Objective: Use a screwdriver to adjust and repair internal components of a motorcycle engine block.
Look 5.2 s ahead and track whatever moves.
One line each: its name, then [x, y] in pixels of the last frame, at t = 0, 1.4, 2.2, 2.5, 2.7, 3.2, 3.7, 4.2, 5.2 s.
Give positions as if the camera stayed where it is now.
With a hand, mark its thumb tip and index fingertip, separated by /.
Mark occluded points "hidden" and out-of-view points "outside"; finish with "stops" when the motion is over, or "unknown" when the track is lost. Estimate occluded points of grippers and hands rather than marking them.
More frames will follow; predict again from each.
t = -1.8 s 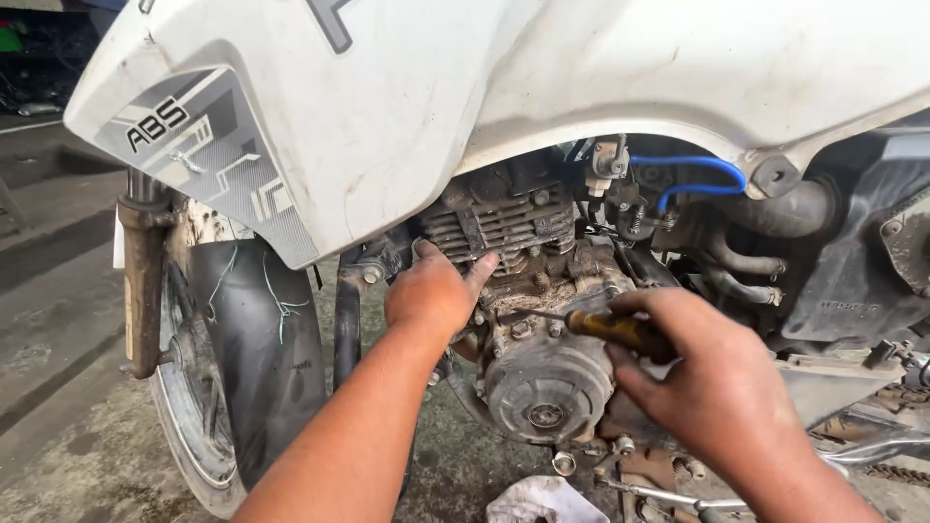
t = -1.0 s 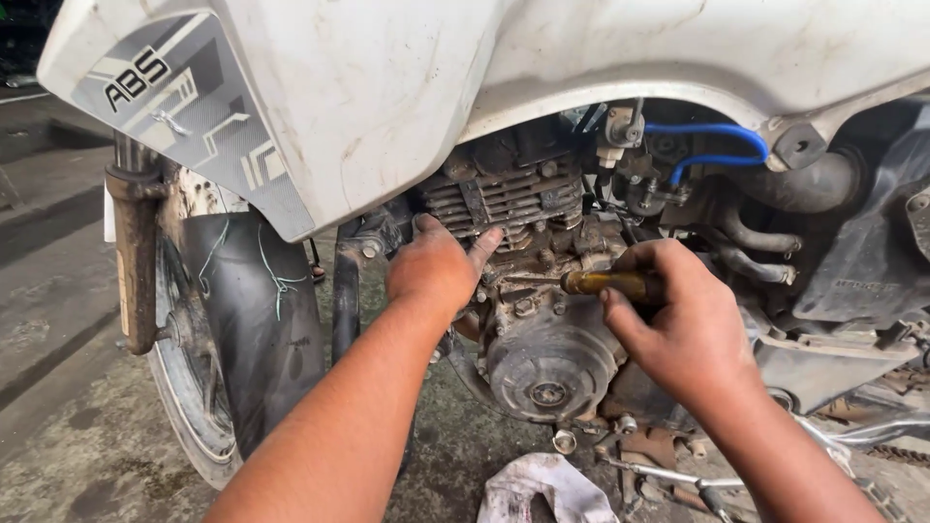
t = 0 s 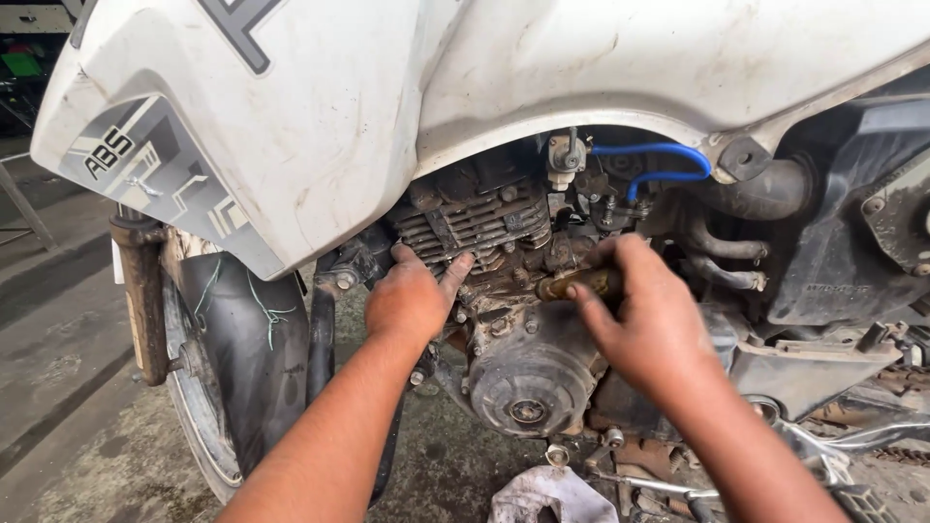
yellow-handled screwdriver: [559, 288] [592, 284] [565, 315] [545, 299] [579, 281] [569, 306] [576, 280] [527, 273] [519, 300]
left hand: [467, 260]/[391, 253] [455, 293]/[388, 250] [470, 298]/[407, 263] [469, 291]/[395, 259] [471, 306]/[384, 261] [460, 313]/[389, 263] [466, 319]/[390, 265] [463, 310]/[386, 265] [477, 253]/[432, 264]
right hand: [580, 286]/[611, 254] [663, 316]/[617, 288] [534, 327]/[537, 284] [515, 315]/[517, 287] [531, 294]/[527, 276] [513, 311]/[518, 299] [513, 310]/[518, 301] [492, 291]/[505, 282] [490, 274]/[500, 277]

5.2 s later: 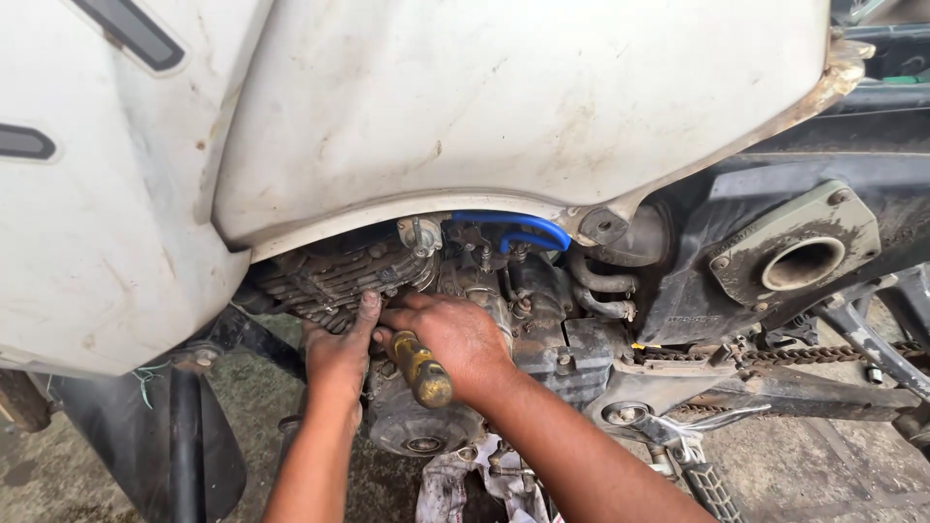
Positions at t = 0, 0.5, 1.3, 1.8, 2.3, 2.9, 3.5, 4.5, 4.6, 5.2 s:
yellow-handled screwdriver: [411, 357] [444, 332] [473, 293] [458, 302] [496, 416] [458, 442] [487, 313] [324, 279] [321, 278] [341, 284]
left hand: [373, 299]/[334, 297] [334, 289]/[270, 281] [337, 296]/[281, 274] [309, 286]/[266, 273] [302, 283]/[270, 270] [306, 286]/[284, 267] [301, 284]/[287, 265] [306, 275]/[285, 264] [300, 272]/[284, 269] [301, 262]/[293, 260]
right hand: [378, 340]/[393, 330] [391, 329]/[404, 317] [404, 309]/[407, 298] [381, 311]/[384, 298] [421, 426]/[429, 405] [400, 475]/[416, 454] [507, 335]/[560, 262] [337, 331]/[337, 271] [350, 340]/[338, 295] [380, 327]/[372, 312]

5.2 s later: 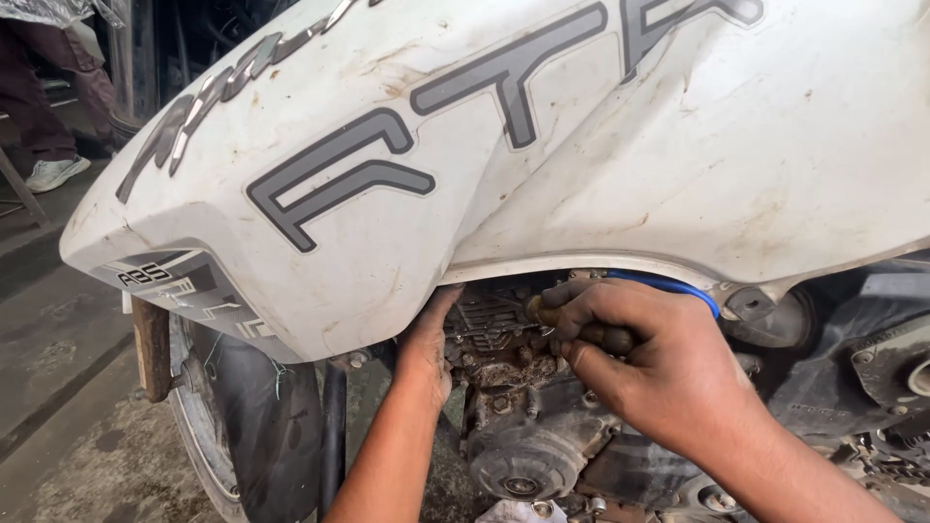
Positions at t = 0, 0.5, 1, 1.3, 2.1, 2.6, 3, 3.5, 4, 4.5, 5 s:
yellow-handled screwdriver: [549, 312] [547, 326] [519, 344] [487, 354] [529, 334] [517, 326] [512, 317] [537, 313] [505, 318] [505, 319] [526, 304]
left hand: [462, 291]/[430, 289] [470, 291]/[430, 287] [472, 294]/[446, 287] [474, 291]/[435, 288] [479, 302]/[454, 287] [464, 292]/[445, 282] [463, 281]/[443, 271] [464, 284]/[461, 277] [462, 287]/[462, 281] [464, 284]/[456, 278] [466, 288]/[453, 282]
right hand: [579, 353]/[573, 339] [568, 360]/[561, 349] [563, 389]/[515, 338] [534, 379]/[531, 369] [573, 364]/[567, 353] [538, 351]/[536, 327] [542, 338]/[536, 313] [571, 341]/[560, 311] [534, 348]/[523, 321] [529, 340]/[523, 324] [555, 325]/[546, 300]

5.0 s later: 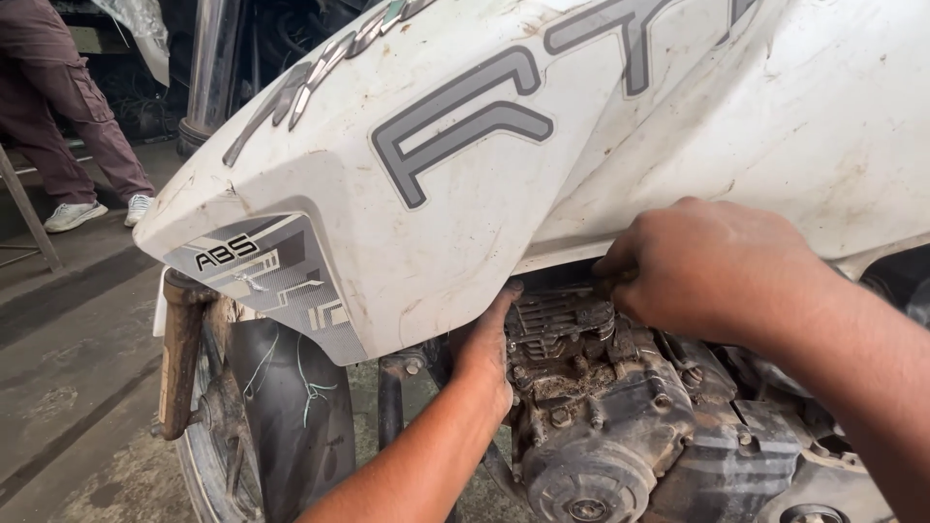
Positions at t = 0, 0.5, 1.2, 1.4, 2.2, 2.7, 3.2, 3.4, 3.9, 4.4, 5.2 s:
yellow-handled screwdriver: [599, 283] [594, 313] [596, 317] [598, 319] [577, 353] [597, 331] [588, 336] [587, 345] [635, 336] [631, 329] [629, 320]
left hand: [519, 290]/[496, 294] [500, 277]/[494, 289] [502, 282]/[485, 295] [500, 283]/[482, 293] [499, 277]/[477, 299] [502, 285]/[483, 298] [498, 284]/[478, 294] [486, 283]/[476, 299] [508, 286]/[473, 297] [517, 290]/[486, 297] [518, 293]/[492, 289]
right hand: [635, 298]/[617, 281] [605, 336]/[597, 309] [609, 339]/[601, 310] [611, 343]/[604, 312] [581, 386]/[582, 335] [632, 379]/[604, 328] [611, 375]/[583, 330] [614, 385]/[593, 340] [663, 388]/[639, 333] [652, 382]/[630, 332] [656, 363]/[634, 320]

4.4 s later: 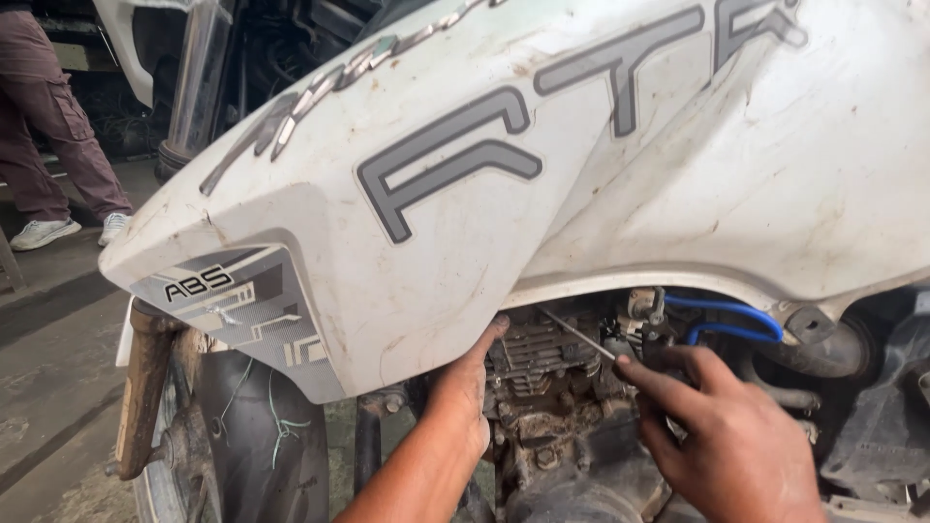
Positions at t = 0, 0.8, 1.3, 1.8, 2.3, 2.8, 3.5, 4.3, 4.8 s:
yellow-handled screwdriver: [622, 366] [619, 357] [572, 407] [517, 438] [524, 442] [521, 437] [588, 397] [621, 310] [597, 300]
left hand: [507, 325]/[477, 331] [508, 328]/[484, 324] [520, 342]/[490, 340] [527, 343]/[473, 330] [530, 344]/[492, 332] [526, 339]/[481, 338] [492, 308]/[457, 326] [487, 319]/[463, 315] [486, 318]/[457, 322]
right hand: [643, 421]/[620, 369] [647, 402]/[624, 357] [590, 449]/[570, 406] [737, 442]/[722, 378] unknown

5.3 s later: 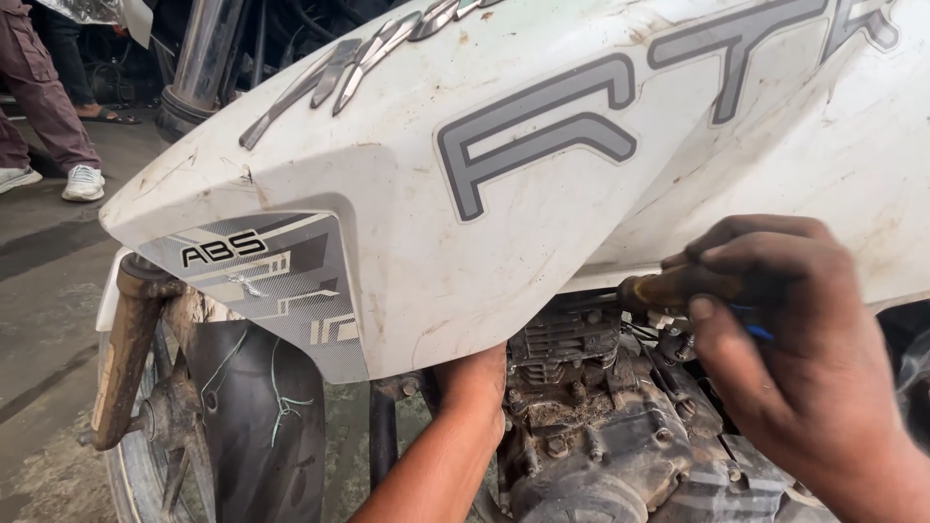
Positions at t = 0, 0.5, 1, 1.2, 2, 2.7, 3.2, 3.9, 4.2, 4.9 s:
yellow-handled screwdriver: [657, 291] [680, 295] [639, 304] [637, 306] [657, 299] [680, 303] [640, 314] [654, 325] [657, 326] [649, 317]
left hand: [503, 307]/[466, 302] [507, 308]/[466, 305] [501, 310]/[465, 302] [502, 309]/[468, 308] [493, 310]/[464, 305] [512, 309]/[467, 304] [517, 304]/[466, 305] [517, 313]/[465, 304] [514, 304]/[463, 306] [490, 338]/[461, 334]
right hand: [704, 306]/[735, 248] [734, 304]/[770, 264] [680, 322]/[718, 277] [676, 324]/[711, 278] [723, 311]/[756, 275] [738, 316]/[775, 275] [681, 337]/[705, 299] [706, 348]/[741, 313] [721, 343]/[738, 316] [696, 345]/[713, 318]

